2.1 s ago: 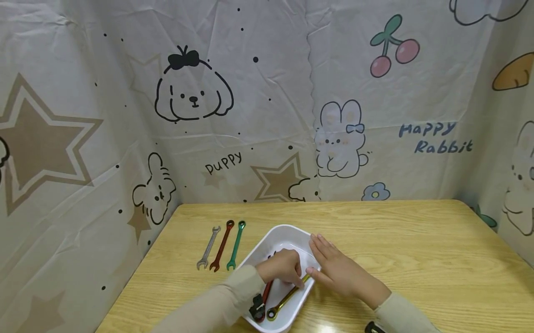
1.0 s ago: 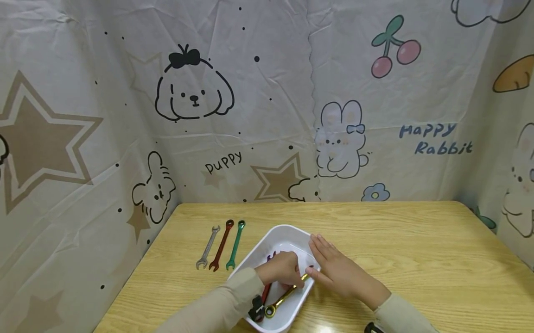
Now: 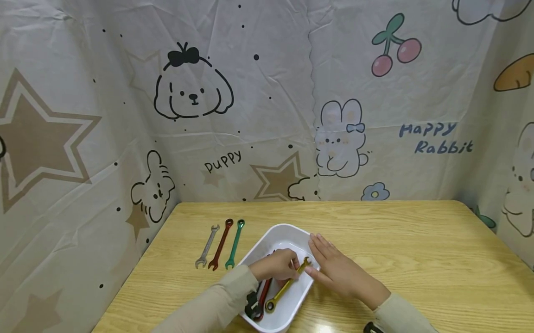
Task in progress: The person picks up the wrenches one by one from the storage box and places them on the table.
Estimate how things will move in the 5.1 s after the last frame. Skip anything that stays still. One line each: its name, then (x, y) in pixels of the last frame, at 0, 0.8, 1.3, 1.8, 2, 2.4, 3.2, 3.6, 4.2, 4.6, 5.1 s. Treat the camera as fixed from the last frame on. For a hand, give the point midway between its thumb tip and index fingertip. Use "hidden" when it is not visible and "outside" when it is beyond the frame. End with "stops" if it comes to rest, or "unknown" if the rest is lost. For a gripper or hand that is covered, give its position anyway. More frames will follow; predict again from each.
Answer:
gold wrench: (289, 283) (269, 259) (235, 242) (205, 236) (202, 237) (199, 242) (195, 244) stops
left hand: (296, 271) (276, 246) (243, 230) (213, 223) (209, 225) (205, 229) (201, 234) stops

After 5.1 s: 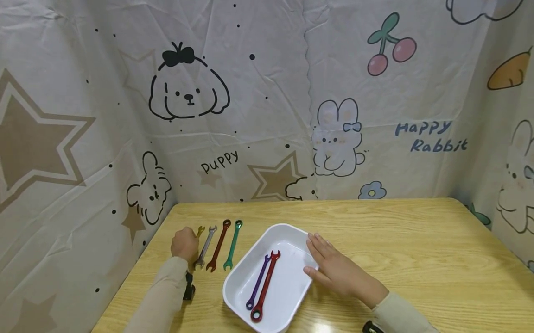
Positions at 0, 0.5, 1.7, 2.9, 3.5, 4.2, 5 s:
left hand: (197, 239) (199, 237) (264, 215) (270, 259) (266, 261) (271, 267) (271, 260)

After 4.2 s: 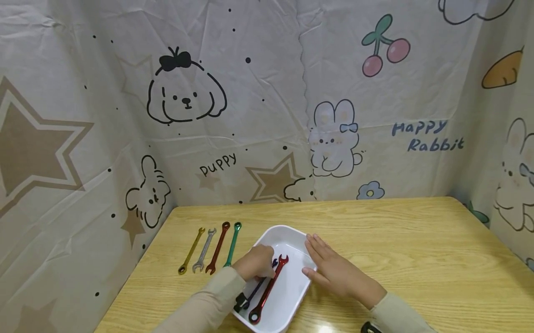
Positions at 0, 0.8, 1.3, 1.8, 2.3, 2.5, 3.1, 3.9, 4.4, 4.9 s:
purple wrench: (260, 283) (264, 278) (267, 271) (266, 261) (248, 241) (231, 234) (194, 233) (180, 241) (180, 248) (181, 249)
left hand: (269, 268) (270, 261) (276, 255) (274, 246) (255, 226) (238, 219) (199, 218) (185, 231) (186, 240) (186, 243)

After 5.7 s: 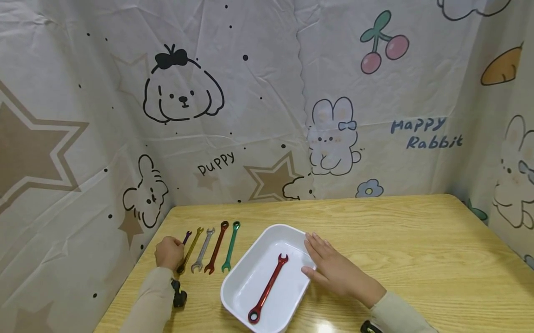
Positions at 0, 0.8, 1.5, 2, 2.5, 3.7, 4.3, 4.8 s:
left hand: (184, 244) (183, 245) (191, 232) (230, 214) (271, 230) (275, 274) stops

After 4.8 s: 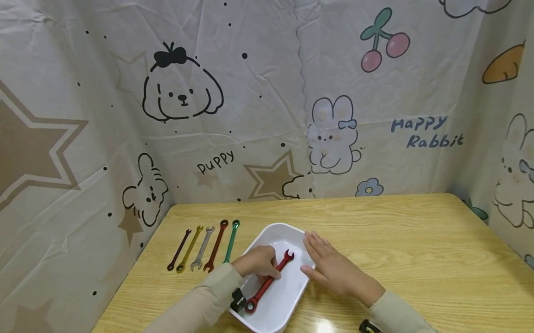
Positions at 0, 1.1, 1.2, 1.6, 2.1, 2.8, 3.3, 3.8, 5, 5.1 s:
large red wrench: (270, 279) (269, 260) (266, 255) (242, 237) (197, 225) (164, 242) (167, 246) stops
left hand: (275, 271) (274, 250) (272, 245) (249, 225) (204, 211) (169, 228) (172, 235) (174, 235) (173, 240) (174, 240)

